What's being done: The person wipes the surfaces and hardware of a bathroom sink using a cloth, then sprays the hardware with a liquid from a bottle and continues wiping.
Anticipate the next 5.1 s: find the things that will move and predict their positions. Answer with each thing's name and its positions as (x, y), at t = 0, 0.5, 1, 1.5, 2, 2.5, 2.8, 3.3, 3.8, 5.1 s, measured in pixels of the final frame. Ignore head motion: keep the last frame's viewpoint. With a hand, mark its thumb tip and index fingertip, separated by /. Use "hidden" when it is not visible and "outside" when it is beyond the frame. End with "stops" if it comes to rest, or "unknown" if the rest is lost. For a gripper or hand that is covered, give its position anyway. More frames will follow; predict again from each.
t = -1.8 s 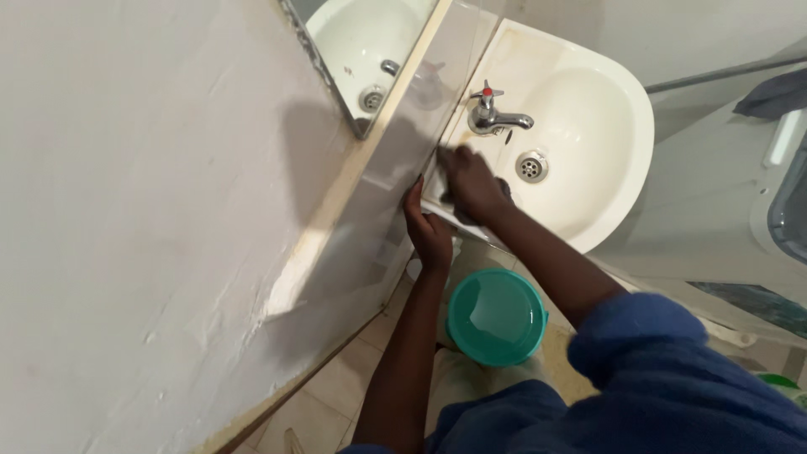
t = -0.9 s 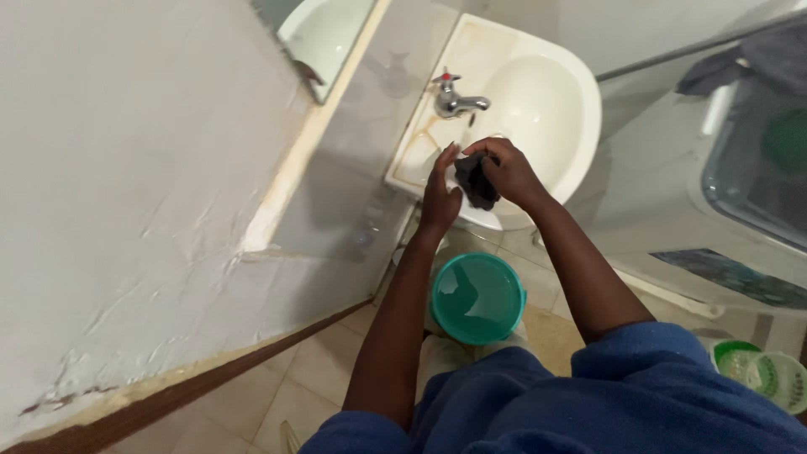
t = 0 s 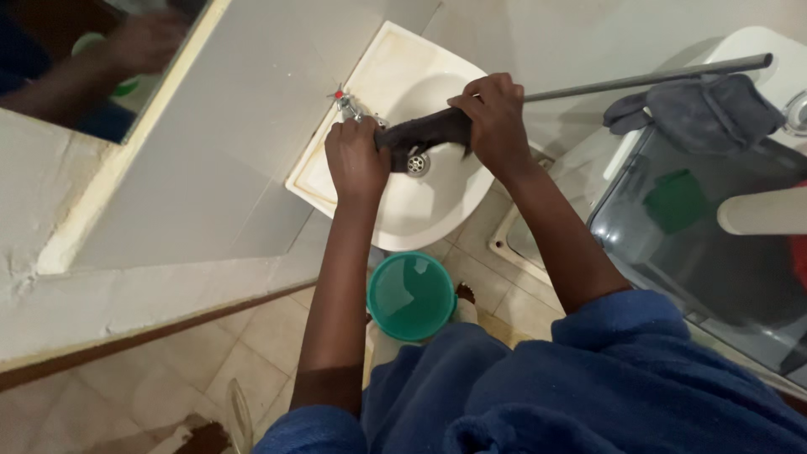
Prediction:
dark grey cloth: (425, 134) (457, 168) (427, 177) stops
white spray bottle with red nozzle: (769, 212) (769, 212) (769, 212) outside (532, 135) (383, 242) (369, 268) (390, 268) (423, 226) (512, 137)
left hand: (379, 148)/(375, 137) (461, 204)/(442, 211) (650, 175)/(670, 145) (750, 209)/(775, 157) (541, 155)/(508, 110) (329, 222)/(320, 209) (326, 213)/(319, 203) (328, 201)/(326, 192) (360, 172)/(358, 163) (425, 135)/(421, 127)
right hand: (468, 114)/(454, 108) (508, 186)/(497, 190) (738, 172)/outside (806, 149)/outside (529, 105)/(532, 68) (369, 197)/(373, 177) (361, 225)/(369, 202) (380, 222)/(391, 211) (426, 176)/(428, 162) (500, 76)/(494, 67)

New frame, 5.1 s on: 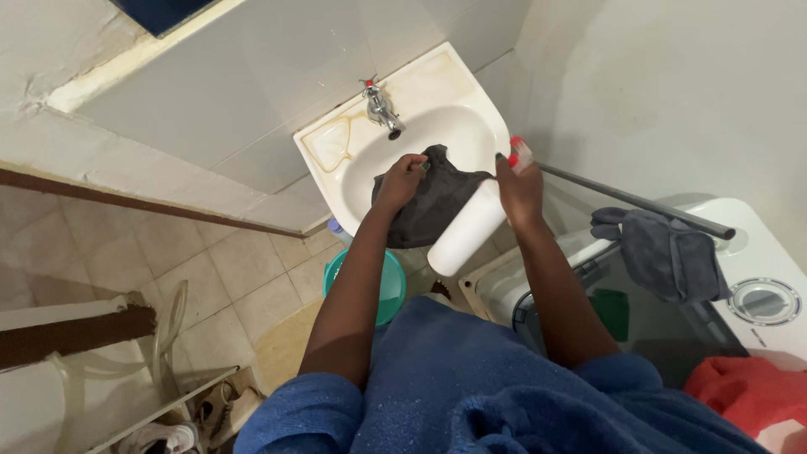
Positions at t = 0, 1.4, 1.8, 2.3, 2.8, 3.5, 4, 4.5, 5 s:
white spray bottle with red nozzle: (474, 218) (429, 274) (450, 259) (491, 259) (667, 309) (728, 381) (744, 402) (684, 325) (718, 336)
left hand: (420, 171)/(423, 161) (317, 209)/(317, 201) (342, 190)/(342, 182) (425, 168)/(429, 164) (666, 262)/(682, 263) (691, 313)/(703, 316) (642, 272)/(672, 271) (677, 331)/(678, 314) (712, 362)/(755, 322)
right hand: (500, 157)/(503, 146) (381, 245)/(396, 239) (426, 206)/(438, 204) (513, 217)/(523, 197) (733, 310)/(760, 311) (793, 373)/outside (722, 309)/(782, 327) (673, 327)/(734, 354) (714, 335)/(791, 380)

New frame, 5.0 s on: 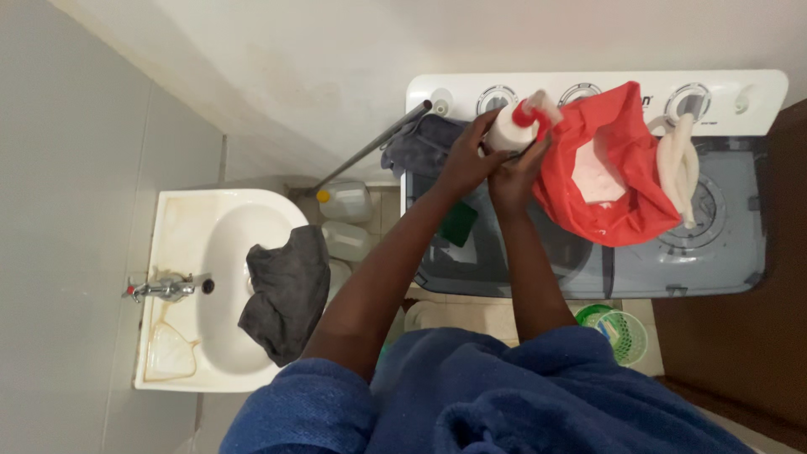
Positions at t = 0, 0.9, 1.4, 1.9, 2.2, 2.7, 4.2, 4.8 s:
dark grey cloth: (286, 293) (286, 293) (286, 293) (206, 358) (163, 423) (32, 430) (115, 357) outside
white spray bottle with red nozzle: (512, 131) (543, 114) (543, 114) (543, 114) (543, 114) hidden hidden hidden
left hand: (511, 154)/(497, 109) (351, 210)/(345, 206) (288, 268)/(294, 266) (215, 354)/(217, 350) (200, 364)/(200, 356) (172, 392)/(173, 382) (170, 411)/(183, 391) (161, 416)/(172, 396)
right hand: (490, 142)/(542, 116) (333, 125)/(333, 123) (187, 148)/(188, 147) (326, 338)/(326, 307) (267, 317)/(271, 302) (187, 321)/(173, 303) (183, 261)/(186, 250) (229, 389)/(223, 358)

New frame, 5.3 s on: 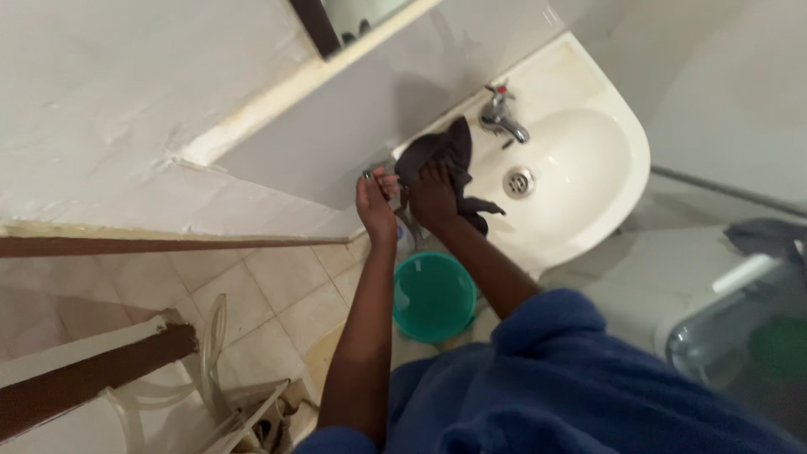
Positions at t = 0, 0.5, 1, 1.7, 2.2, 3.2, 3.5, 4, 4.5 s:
dark grey cloth: (444, 170) (446, 186) (487, 218) (461, 157) (456, 156) (450, 155) (454, 170) (491, 241) (470, 212)
left hand: (366, 179)/(380, 174) (382, 179)/(393, 175) (390, 178)/(403, 175) (398, 178)/(410, 176) (406, 175)/(419, 173) (398, 177)/(413, 177) (392, 175)/(408, 172) (394, 178)/(407, 174) (401, 173)/(414, 171)
right hand: (408, 195)/(417, 178) (416, 217)/(418, 201) (457, 253)/(450, 235) (425, 168)/(445, 165) (422, 145)/(445, 145) (424, 146)/(444, 141) (414, 199)/(422, 183) (448, 254)/(468, 240) (427, 198)/(462, 190)

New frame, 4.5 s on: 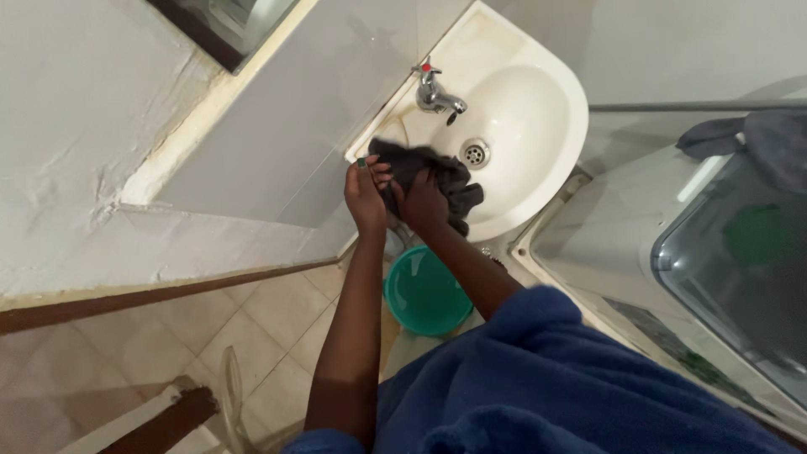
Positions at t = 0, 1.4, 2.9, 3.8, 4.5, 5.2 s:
dark grey cloth: (429, 180) (431, 184) (461, 169) (454, 153) (472, 127) (476, 80)
left hand: (361, 165)/(375, 160) (371, 161)/(383, 157) (412, 140)/(400, 119) (414, 151)/(401, 122) (416, 150)/(407, 122) (452, 77)/(424, 67)
right hand: (395, 185)/(428, 168) (391, 169)/(428, 149) (426, 164)/(445, 147) (424, 146)/(433, 130) (458, 121)/(460, 106) (466, 82)/(455, 74)

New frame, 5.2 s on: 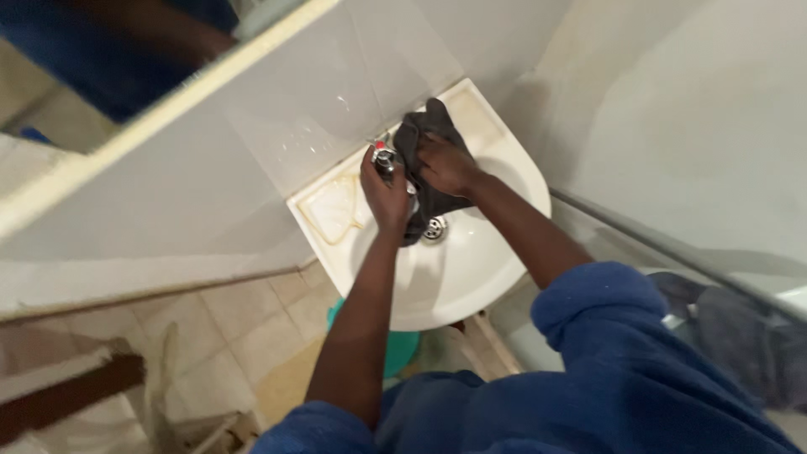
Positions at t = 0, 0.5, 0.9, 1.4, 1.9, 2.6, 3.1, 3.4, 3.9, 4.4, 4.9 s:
dark grey cloth: (432, 161) (423, 164) (467, 136) (449, 126) (480, 150) (469, 259) (462, 267) (476, 205) (434, 221) (480, 207) (431, 269)
left hand: (397, 160)/(371, 142) (388, 154)/(374, 142) (390, 154)/(380, 143) (386, 154)/(376, 143) (384, 151)/(374, 140) (370, 198)/(368, 192) (390, 223)/(398, 226) (404, 231)/(412, 234) (405, 239)/(408, 246) (394, 258)/(391, 259) (396, 256)/(390, 261)
right hand: (420, 162)/(413, 149) (411, 153)/(405, 145) (450, 136)/(468, 126) (415, 135)/(437, 127) (476, 163)/(497, 148) (455, 292)/(465, 292) (465, 277)/(465, 265) (488, 216)/(472, 194) (422, 262)/(420, 238) (495, 217)/(476, 191) (410, 298)/(411, 284)

